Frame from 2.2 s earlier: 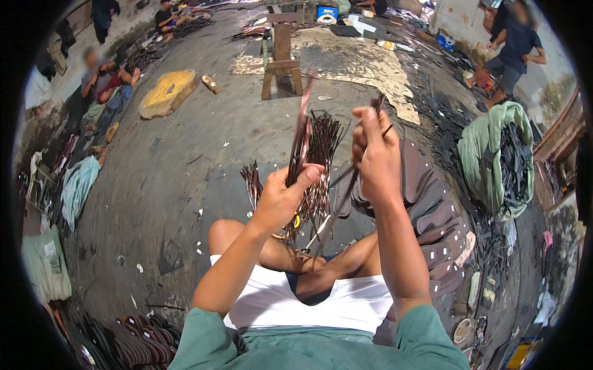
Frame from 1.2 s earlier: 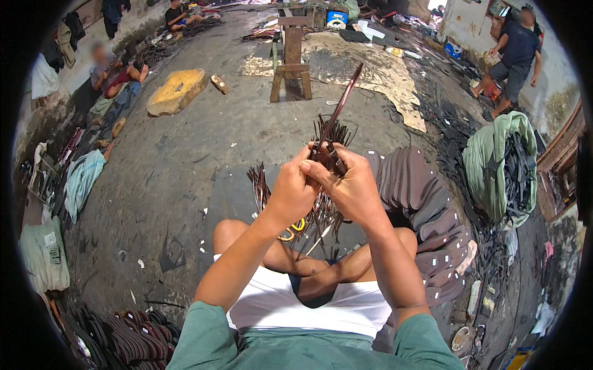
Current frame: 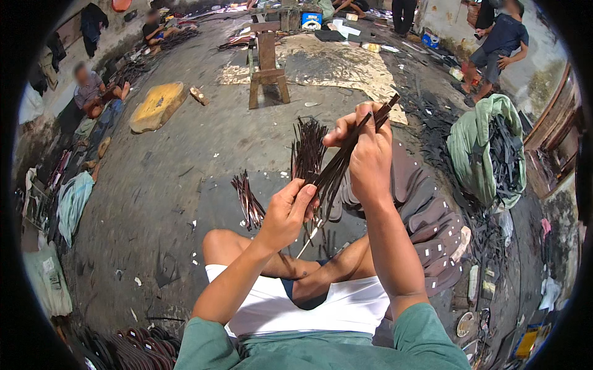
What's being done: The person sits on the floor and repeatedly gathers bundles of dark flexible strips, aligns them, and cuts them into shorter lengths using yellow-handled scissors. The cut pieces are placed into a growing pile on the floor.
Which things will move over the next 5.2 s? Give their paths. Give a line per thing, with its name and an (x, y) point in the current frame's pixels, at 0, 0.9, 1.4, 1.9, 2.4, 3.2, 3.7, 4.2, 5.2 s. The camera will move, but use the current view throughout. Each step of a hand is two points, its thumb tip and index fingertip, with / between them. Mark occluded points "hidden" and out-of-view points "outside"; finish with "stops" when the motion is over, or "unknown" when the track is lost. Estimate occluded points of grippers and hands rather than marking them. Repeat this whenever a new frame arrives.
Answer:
bundle of dark brown strips: (339, 165) (322, 174) (314, 172) (313, 172) (315, 173) (314, 184) (250, 154) (243, 227) (306, 242)
left hand: (311, 185)/(314, 199) (319, 157)/(335, 158) (317, 166)/(330, 169) (315, 161)/(330, 168) (315, 164)/(328, 172) (321, 152)/(330, 167) (175, 40)/(189, 44) (262, 136)/(264, 129) (321, 237)/(325, 238)
right hand: (369, 105)/(353, 114) (322, 126)/(308, 126) (335, 137)/(336, 103) (338, 139)/(341, 121) (338, 144)/(338, 134) (325, 158)/(324, 118) (297, 232)/(296, 220) (332, 252)/(343, 240) (317, 215)/(309, 177)

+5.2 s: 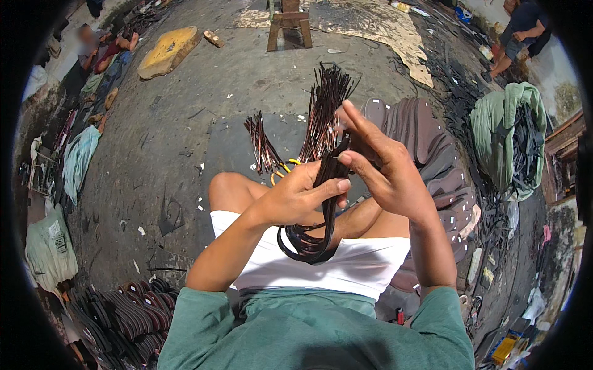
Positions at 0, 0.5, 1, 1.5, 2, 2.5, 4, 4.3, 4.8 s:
bundle of dark brown strips: (328, 190) (328, 189) (310, 165) (278, 136) (268, 182) (228, 166) (248, 140) (262, 138) (269, 140)
yellow-handled scissors: (282, 167) (282, 167) (282, 167) (282, 167) (282, 167) (282, 167) (326, 197) (318, 218) (321, 217)
left hand: (344, 186)/(347, 188) (343, 186)/(348, 189) (320, 129)/(333, 145) (251, 80)/(268, 94) (229, 128)/(253, 136) (210, 142)/(203, 131) (236, 142)/(259, 127) (256, 148)/(274, 130) (267, 158)/(280, 144)
right hand: (344, 159)/(340, 114) (341, 154)/(331, 136) (314, 198)/(335, 137) (315, 197)/(329, 160) (271, 221)/(269, 201) (275, 198)/(277, 183) (323, 206)/(322, 208) (346, 243)/(294, 233) (347, 237)/(297, 229)

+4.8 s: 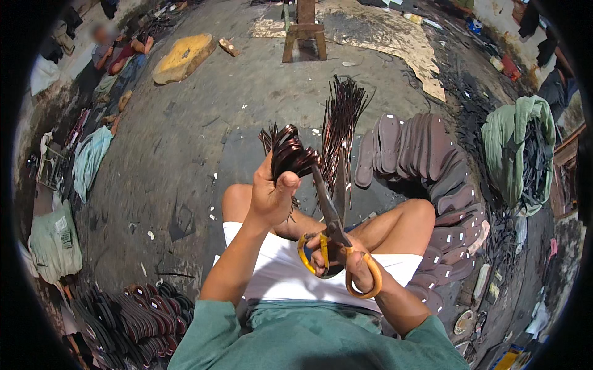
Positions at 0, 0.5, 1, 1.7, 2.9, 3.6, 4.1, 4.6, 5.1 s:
bundle of dark brown strips: (289, 159) (293, 157) (312, 172) (309, 169) (321, 168) (335, 171) (340, 180) (330, 186) (337, 193)
yellow-handled scissors: (337, 236) (346, 226) (356, 225) (350, 232) (356, 227) (362, 225) (366, 220) (358, 234) (360, 233)
left hand: (287, 178)/(299, 162) (300, 173)/(306, 157) (330, 188)/(325, 176) (327, 185)/(326, 167) (327, 188)/(330, 160) (325, 178)/(336, 158) (340, 196)/(347, 179) (329, 199)/(338, 189) (333, 202)/(342, 182)
right hand: (361, 258)/(311, 246) (376, 237)/(316, 240) (396, 227)/(337, 250) (379, 243)/(327, 250) (383, 242)/(334, 244) (392, 240)/(336, 241) (405, 222)/(329, 237) (390, 238)/(332, 253) (393, 236)/(347, 259)

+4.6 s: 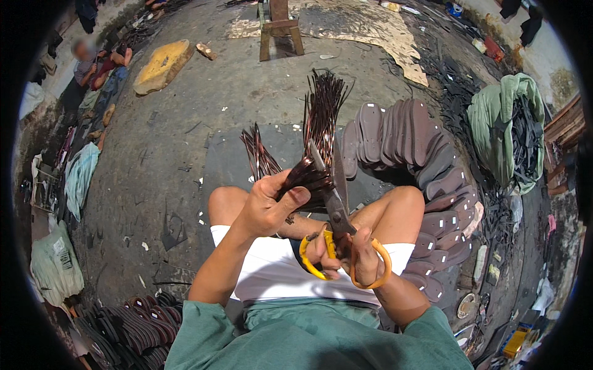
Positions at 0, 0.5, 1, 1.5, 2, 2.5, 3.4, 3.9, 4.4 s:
bundle of dark brown strips: (304, 180) (311, 186) (305, 168) (310, 196) (270, 180) (251, 152) (266, 147) stops
yellow-handled scissors: (341, 227) (342, 225) (342, 237) (345, 220) (351, 198) (295, 190) (304, 195) stops
left hand: (305, 193)/(314, 182) (310, 197)/(318, 175) (306, 174)/(311, 152) (323, 203)/(334, 181) (282, 153)/(278, 156) (262, 135)/(258, 140) (321, 138)/(316, 145) (325, 148)/(319, 143) (321, 146)/(315, 145)
right hand: (371, 229)/(316, 248) (373, 226)/(331, 253) (370, 255)/(329, 262) (384, 222)/(318, 245) (336, 195)/(338, 211) (297, 196)/(302, 192) (324, 140)/(334, 135) (324, 140)/(335, 133) (326, 131)/(331, 135)

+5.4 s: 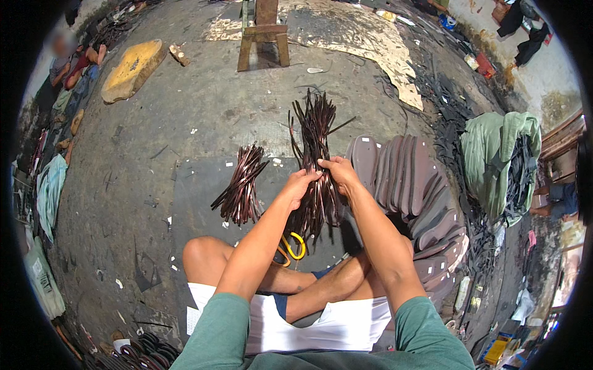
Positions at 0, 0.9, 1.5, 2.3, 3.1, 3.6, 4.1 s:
bundle of dark brown strips: (322, 171) (354, 160) (282, 173) (336, 242) (353, 259) (318, 251) (352, 265)
left hand: (320, 172)/(320, 173) (323, 177)/(318, 179) (266, 94)/(280, 86) (332, 260)/(344, 248) (349, 258)/(364, 237) (334, 241)/(351, 216) (361, 253)/(376, 228)
right hand: (321, 161)/(323, 163) (352, 113)/(350, 122) (294, 229)/(290, 226) (439, 149)/(415, 151) (467, 181)/(427, 150) (503, 185)/(458, 197) (469, 210)/(424, 192)

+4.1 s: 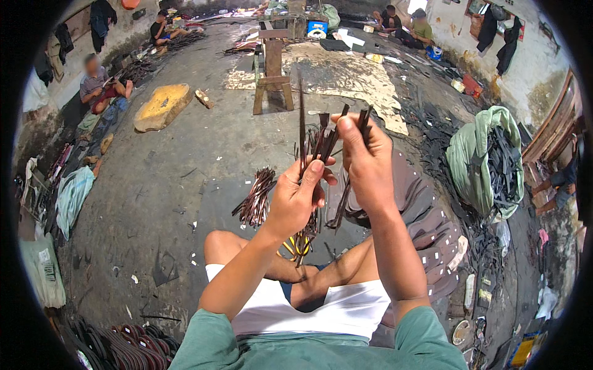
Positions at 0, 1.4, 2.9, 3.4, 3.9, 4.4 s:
bundle of dark brown strips: (313, 166) (298, 175) (334, 159) (338, 157) (350, 152) (339, 159)
left hand: (318, 162)/(331, 162) (283, 134)/(304, 134) (274, 151)/(289, 158) (318, 188)/(325, 176) (343, 159)/(355, 156) (337, 151)/(350, 167)
right hand: (346, 118)/(332, 121) (293, 180)/(296, 170) (308, 139)/(309, 135) (354, 102)/(342, 108) (364, 108)/(346, 98) (359, 123)/(364, 86)

